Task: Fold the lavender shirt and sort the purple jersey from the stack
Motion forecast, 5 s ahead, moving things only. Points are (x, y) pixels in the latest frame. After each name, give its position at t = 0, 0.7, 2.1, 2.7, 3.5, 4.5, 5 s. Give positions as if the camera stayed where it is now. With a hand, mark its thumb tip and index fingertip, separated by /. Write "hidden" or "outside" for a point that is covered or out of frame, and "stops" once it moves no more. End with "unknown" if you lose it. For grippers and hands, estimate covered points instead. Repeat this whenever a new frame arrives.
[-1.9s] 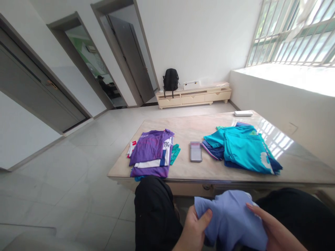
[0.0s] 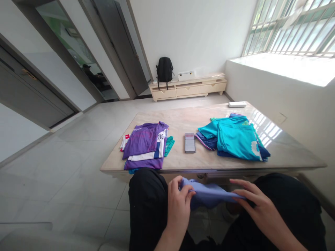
lavender shirt: (209, 195) (245, 95) (237, 136) stops
purple jersey with pink sleeve: (143, 140) (143, 140) (144, 135) (162, 143) (199, 175) (201, 170) (199, 169)
left hand: (190, 189)/(193, 190) (235, 63)/(230, 67) (151, 148)/(148, 146) (169, 149)/(169, 150) (184, 168)/(185, 165) (193, 178)/(198, 164) (190, 162)/(190, 163)
right hand: (236, 197)/(231, 195) (300, 54)/(293, 57) (215, 187)/(216, 187) (205, 181)/(202, 184) (195, 177)/(190, 180) unknown

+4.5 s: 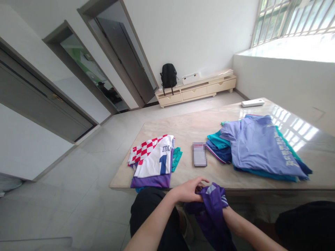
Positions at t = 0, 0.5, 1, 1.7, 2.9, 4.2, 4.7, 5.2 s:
purple jersey with pink sleeve: (214, 213) (212, 210) (204, 198) (193, 195) (203, 195) (207, 189) stops
left hand: (206, 204)/(211, 185) (201, 184)/(202, 185) (196, 179)/(195, 180) (178, 166)/(177, 168) (192, 185)/(194, 189) (187, 179)/(188, 178) (187, 171)/(188, 179) (187, 181)/(187, 170)

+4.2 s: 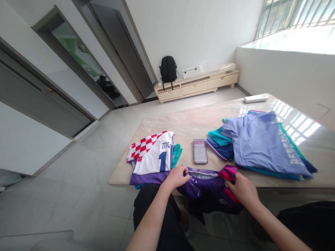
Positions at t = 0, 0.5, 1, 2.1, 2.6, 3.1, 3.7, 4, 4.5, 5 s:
purple jersey with pink sleeve: (211, 191) (211, 191) (210, 191) (211, 192) (210, 192) (208, 194) (205, 194) (208, 193) (215, 197) (235, 220)
left hand: (188, 176)/(188, 176) (187, 168)/(188, 176) (187, 179)/(187, 168) (184, 173)/(184, 171) (184, 173)/(184, 171) (184, 172)/(185, 171) (184, 173)/(185, 171) (184, 173)/(185, 172) (188, 182)/(189, 180) (176, 195)/(183, 189)
right hand: (227, 178)/(228, 176) (228, 176)/(230, 173) (229, 176)/(230, 172) (226, 178)/(225, 178) (227, 181)/(224, 171) (225, 190)/(221, 184) (225, 188)/(224, 187) (232, 180)/(229, 178) (252, 176)/(246, 172) (300, 199)/(288, 184)

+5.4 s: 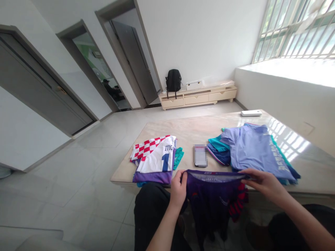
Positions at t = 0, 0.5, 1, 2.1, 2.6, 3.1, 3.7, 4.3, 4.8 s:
purple jersey with pink sleeve: (215, 201) (213, 192) (214, 194) (216, 194) (216, 195) (215, 195) (214, 206) (215, 207) (217, 208)
left hand: (186, 171)/(189, 172) (187, 172)/(188, 177) (191, 177)/(188, 179) (191, 176)/(189, 178) (193, 181)/(191, 183) (189, 172)/(196, 179) (214, 190)/(213, 192) (213, 191)/(213, 194) (214, 193)/(216, 195)
right hand: (242, 181)/(240, 175) (239, 175)/(240, 175) (242, 176)/(241, 175) (246, 173)/(245, 173) (244, 174)/(244, 175) (240, 178)/(242, 186) (214, 193)/(217, 200) (215, 192)/(218, 202) (216, 195)/(223, 205)

